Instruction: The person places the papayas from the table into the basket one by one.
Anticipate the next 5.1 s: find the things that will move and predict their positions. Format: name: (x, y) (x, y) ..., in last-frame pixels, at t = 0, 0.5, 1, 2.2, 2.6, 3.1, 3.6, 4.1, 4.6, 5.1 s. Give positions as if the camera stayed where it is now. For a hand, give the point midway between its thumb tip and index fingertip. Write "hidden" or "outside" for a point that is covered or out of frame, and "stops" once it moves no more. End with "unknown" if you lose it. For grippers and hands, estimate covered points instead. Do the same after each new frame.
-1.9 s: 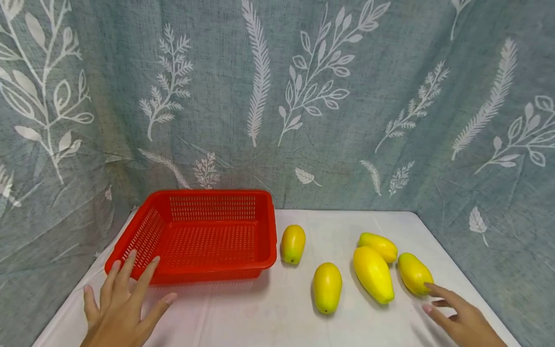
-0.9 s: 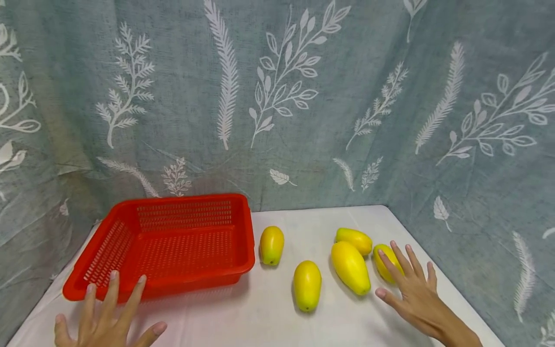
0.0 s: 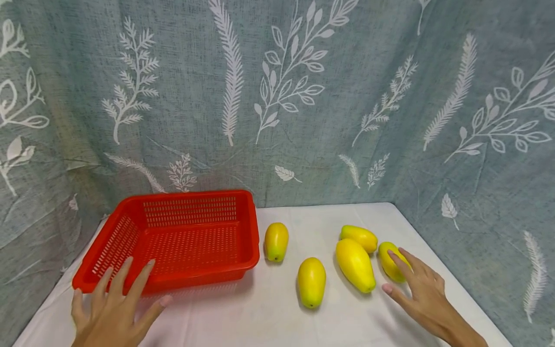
small yellow papaya: (394, 261) (394, 261) (394, 261) (392, 253) (382, 243) (350, 238) (308, 233) (254, 228) (205, 236) (178, 243)
right hand: (370, 263) (369, 264) (378, 257) (377, 247) (367, 237) (336, 232) (294, 228) (241, 225) (194, 233) (169, 242)

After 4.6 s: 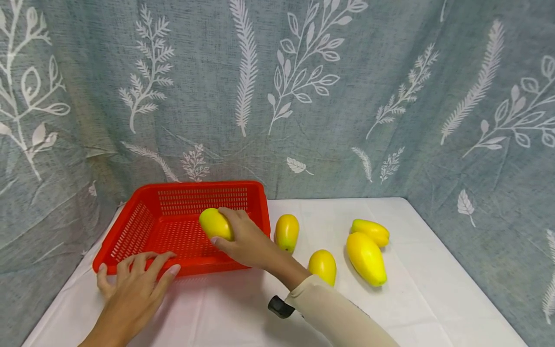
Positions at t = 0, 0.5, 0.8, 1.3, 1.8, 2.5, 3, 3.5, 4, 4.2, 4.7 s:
small yellow papaya: (218, 226) (191, 232) (187, 238) (189, 246) stops
right hand: (206, 222) (182, 231) (179, 237) (180, 243) (184, 247) (198, 225) (249, 207) (320, 222) (356, 234) (356, 239) (352, 244)

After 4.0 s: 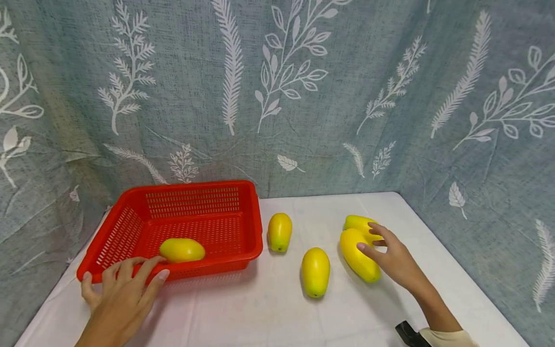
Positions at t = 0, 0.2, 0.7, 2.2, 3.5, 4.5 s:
large yellow papaya: (360, 255) (360, 255) (359, 254) (344, 235) (232, 222) (211, 231)
right hand: (348, 231) (348, 236) (344, 241) (331, 227) (222, 215) (201, 226)

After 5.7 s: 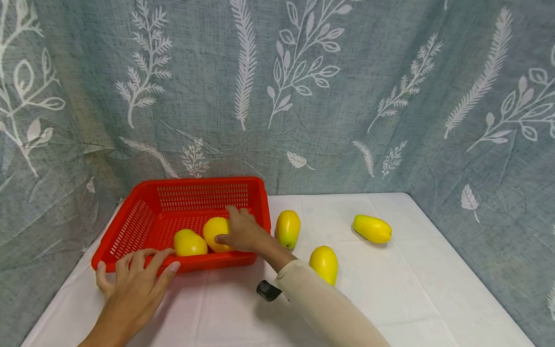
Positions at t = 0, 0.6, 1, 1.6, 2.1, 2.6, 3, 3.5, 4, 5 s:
medium yellow papaya: (323, 268) (323, 268) (323, 268) (323, 268) (323, 268) (322, 269) (320, 266) (308, 244) (273, 217) (236, 206)
right hand: (212, 221) (247, 206) (287, 217) (312, 243) (309, 252) (304, 257) (302, 254) (290, 231) (255, 205) (220, 205)

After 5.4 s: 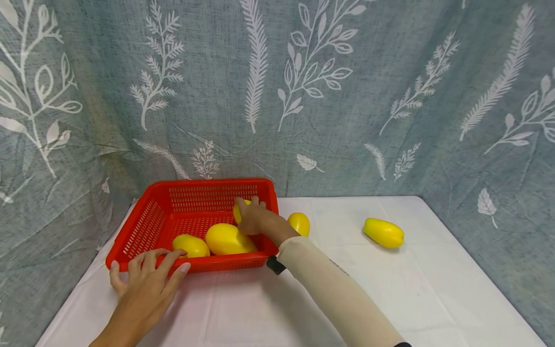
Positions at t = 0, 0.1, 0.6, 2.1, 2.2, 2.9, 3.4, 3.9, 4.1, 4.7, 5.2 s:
medium yellow papaya: (245, 214) (245, 216) (248, 221) (252, 224) stops
small yellow papaya: (383, 232) (383, 232) (383, 232) (383, 232) (383, 232) (383, 231) (382, 230) (347, 209) (316, 201) (243, 204) (226, 206)
right hand: (230, 213) (230, 214) (231, 212) (329, 203) (341, 205) (370, 229) (369, 228) (334, 208) (305, 201) (238, 203) (220, 206)

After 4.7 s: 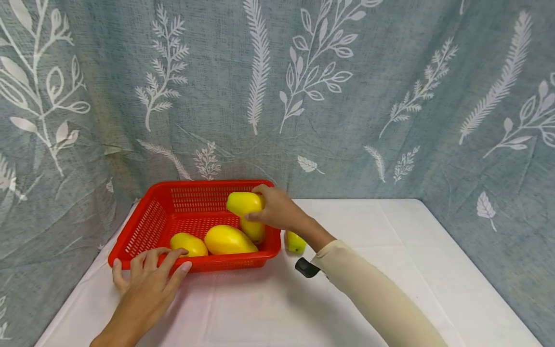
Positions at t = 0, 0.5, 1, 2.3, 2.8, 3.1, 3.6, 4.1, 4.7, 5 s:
small yellow papaya: (245, 204) (228, 206) (224, 215) (216, 222) stops
small orange-yellow papaya: (296, 237) (296, 237) (296, 237) (296, 237) (296, 237) (296, 237) (299, 232) (294, 229) (295, 229) (297, 224)
right hand: (239, 203) (222, 206) (217, 212) (236, 200) (280, 207) (294, 226) (284, 227) (280, 227) (283, 225) (286, 218)

